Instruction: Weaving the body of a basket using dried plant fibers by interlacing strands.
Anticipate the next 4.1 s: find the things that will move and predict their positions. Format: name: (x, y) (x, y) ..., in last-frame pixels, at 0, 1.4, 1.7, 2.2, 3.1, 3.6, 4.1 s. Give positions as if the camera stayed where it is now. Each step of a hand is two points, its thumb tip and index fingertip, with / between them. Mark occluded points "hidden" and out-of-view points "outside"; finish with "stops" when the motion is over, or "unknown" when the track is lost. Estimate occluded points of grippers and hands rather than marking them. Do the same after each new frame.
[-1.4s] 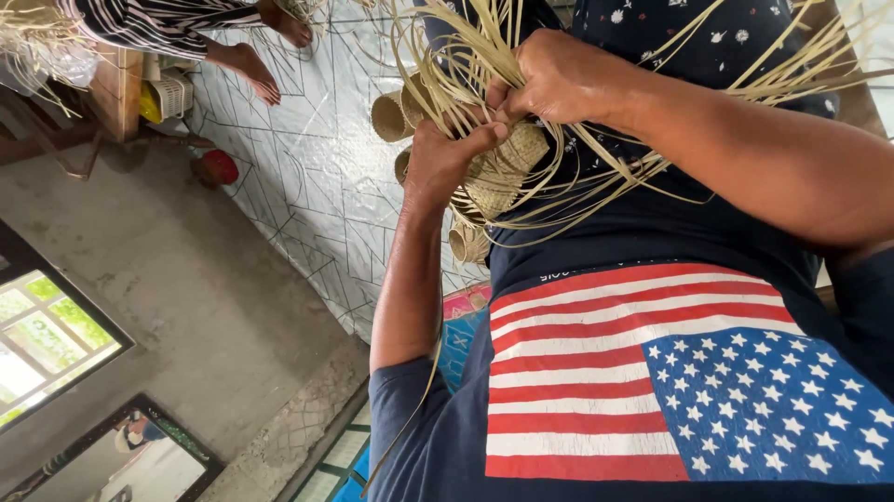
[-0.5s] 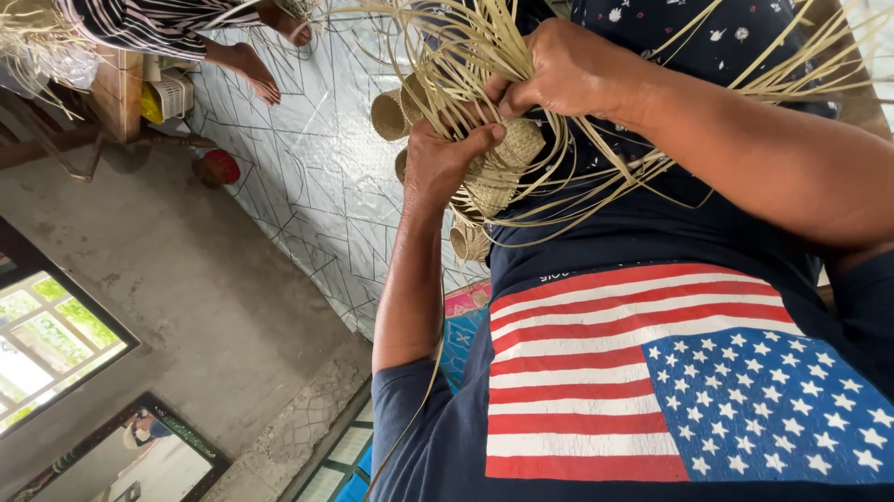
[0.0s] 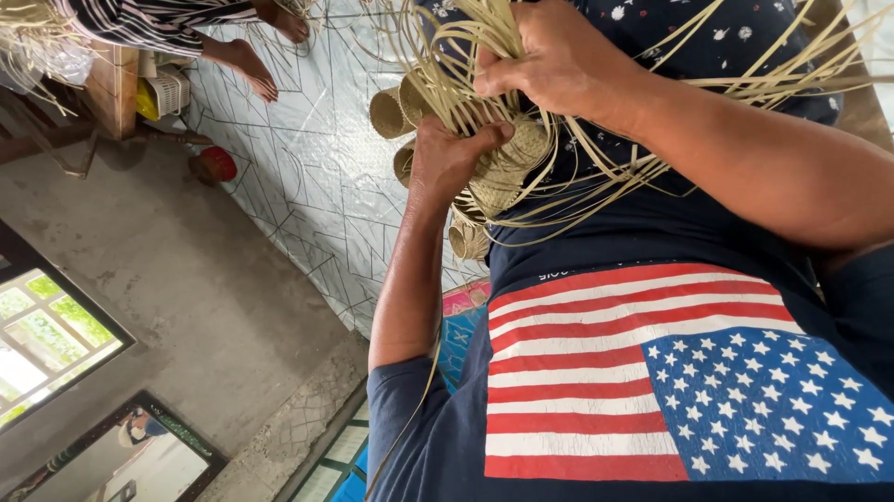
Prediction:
partly woven basket with long loose fiber strands: (504, 162) (471, 158) (478, 161) (496, 160) (495, 162) (488, 159) (483, 165)
left hand: (504, 129)/(491, 137) (462, 125)/(453, 128) (475, 135)/(468, 137) (494, 145)/(488, 168) (500, 150)/(480, 155) (481, 123)/(463, 115) (473, 124)/(474, 113)
right hand: (483, 88)/(488, 77) (514, 134)/(526, 111) (507, 150)/(553, 146) (482, 124)/(501, 146) (484, 117)/(477, 112) (486, 92)/(499, 86) (509, 142)/(516, 132)

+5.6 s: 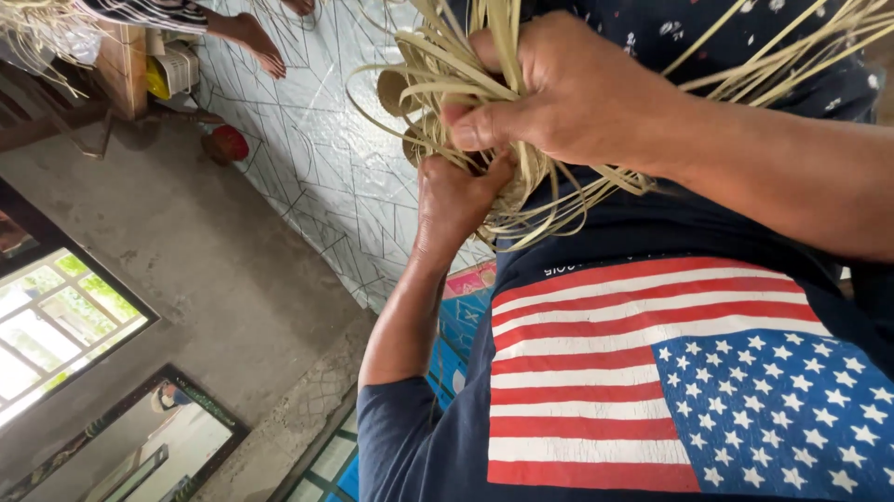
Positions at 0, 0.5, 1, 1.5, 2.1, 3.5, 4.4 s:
partly woven basket with long loose fiber strands: (508, 179) (506, 174) (499, 176) (494, 189) (502, 192) (493, 185) (490, 177)
left hand: (504, 162)/(494, 173) (500, 161)/(486, 159) (492, 156)/(482, 159) (492, 171)/(488, 155) (503, 173)/(492, 171) (479, 169)/(471, 168) (505, 117)/(488, 141)
right hand: (473, 134)/(459, 121) (516, 139)/(510, 118) (487, 129)/(485, 115) (526, 202)/(537, 195) (529, 169)/(541, 182) (481, 141)/(491, 140) (572, 153)/(563, 140)

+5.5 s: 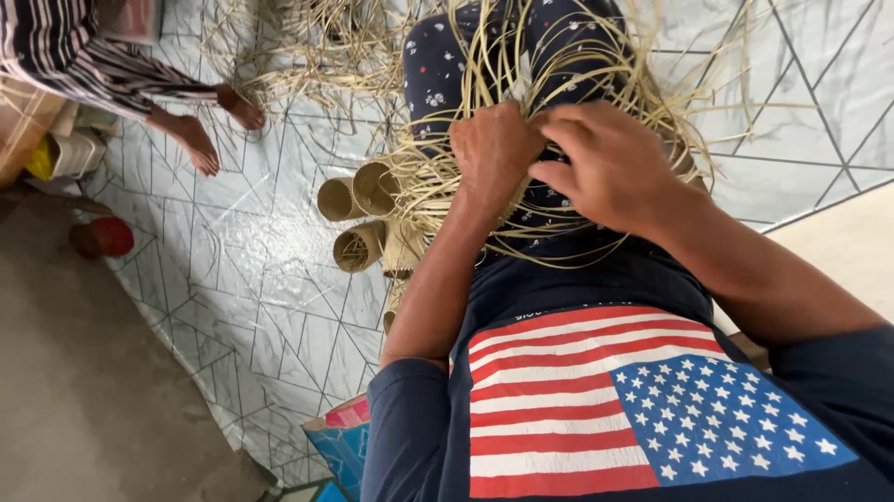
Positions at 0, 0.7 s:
partly woven basket with long loose fiber strands: (492, 192) (518, 191)
left hand: (533, 120)/(514, 140) (551, 57)/(552, 43)
right hand: (542, 166)/(553, 130) (551, 194)/(587, 162)

